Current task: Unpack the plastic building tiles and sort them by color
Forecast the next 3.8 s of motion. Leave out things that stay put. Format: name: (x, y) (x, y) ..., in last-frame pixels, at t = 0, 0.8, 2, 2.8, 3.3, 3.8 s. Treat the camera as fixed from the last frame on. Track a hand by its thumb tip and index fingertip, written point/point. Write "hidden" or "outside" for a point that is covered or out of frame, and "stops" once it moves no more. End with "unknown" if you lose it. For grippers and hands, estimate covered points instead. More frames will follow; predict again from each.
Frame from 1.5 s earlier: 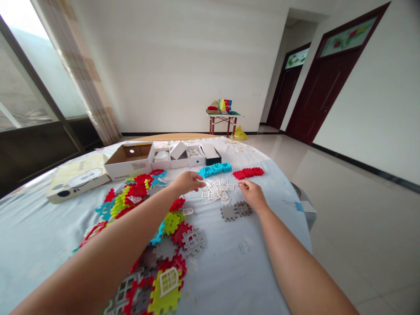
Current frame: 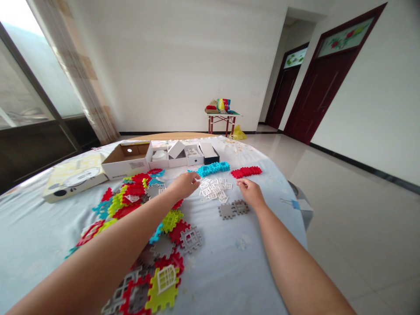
gray lattice window tile: (190, 240) (199, 229) (208, 207) (211, 213) (223, 213) (223, 213)
left hand: (200, 183)/(201, 182) (202, 235)/(207, 219) (86, 200)/(89, 200) (88, 204)/(88, 205) stops
right hand: (240, 183)/(237, 182) (240, 185)/(236, 183) (208, 212)/(202, 209) (210, 223)/(202, 211) (226, 206)/(221, 194) (253, 194)/(251, 190)

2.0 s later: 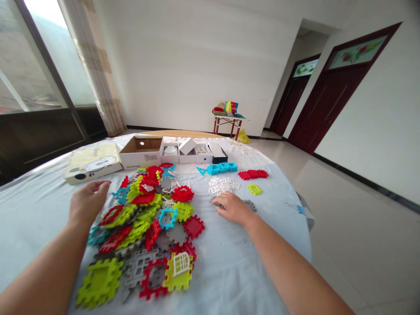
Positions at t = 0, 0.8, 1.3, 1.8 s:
gray lattice window tile: (217, 203) (220, 209) (231, 210) (231, 210)
right hand: (218, 207)/(212, 204) (219, 217)/(212, 206) (236, 203)/(231, 192) (259, 195)/(257, 191)

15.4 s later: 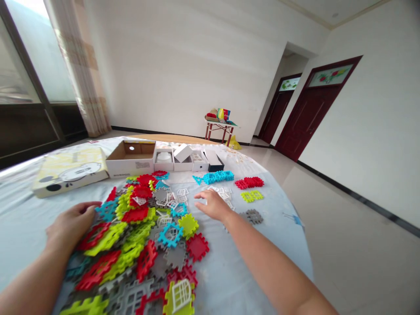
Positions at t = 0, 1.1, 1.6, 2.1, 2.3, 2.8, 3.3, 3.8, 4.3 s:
blue open-frame tile: (171, 234) (171, 234) (171, 234) (171, 234) (171, 234) (171, 234) (173, 223) (215, 176) (208, 178)
small blue tile: (179, 210) (216, 176) (227, 173) hidden hidden hidden hidden hidden hidden
right hand: (197, 204)/(195, 198) (219, 181)/(218, 181) (230, 174)/(230, 174) (214, 180)/(212, 177) (214, 181)/(210, 179) (185, 207)/(185, 201) (176, 239)/(169, 215) (213, 180)/(215, 173) (206, 185)/(205, 180)

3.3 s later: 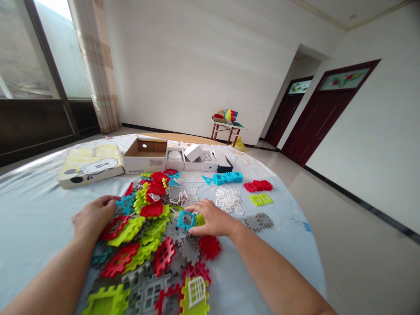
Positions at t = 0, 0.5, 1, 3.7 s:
blue open-frame tile: (186, 220) (225, 177) (218, 179) hidden
lime green toothed tile: (200, 220) (200, 220) (200, 220) (265, 197)
right hand: (190, 235)/(183, 212) (223, 181)/(225, 173) (216, 185)/(216, 180) (267, 199)/(268, 194)

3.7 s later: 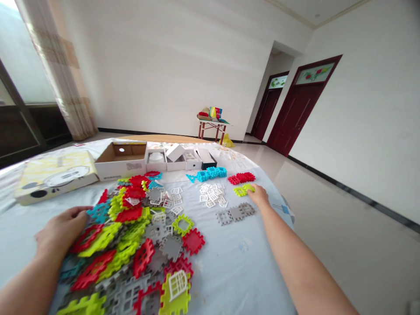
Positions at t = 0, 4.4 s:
red toothed tile: (193, 241) (196, 217)
right hand: (249, 190)/(251, 186) (199, 227)/(199, 214)

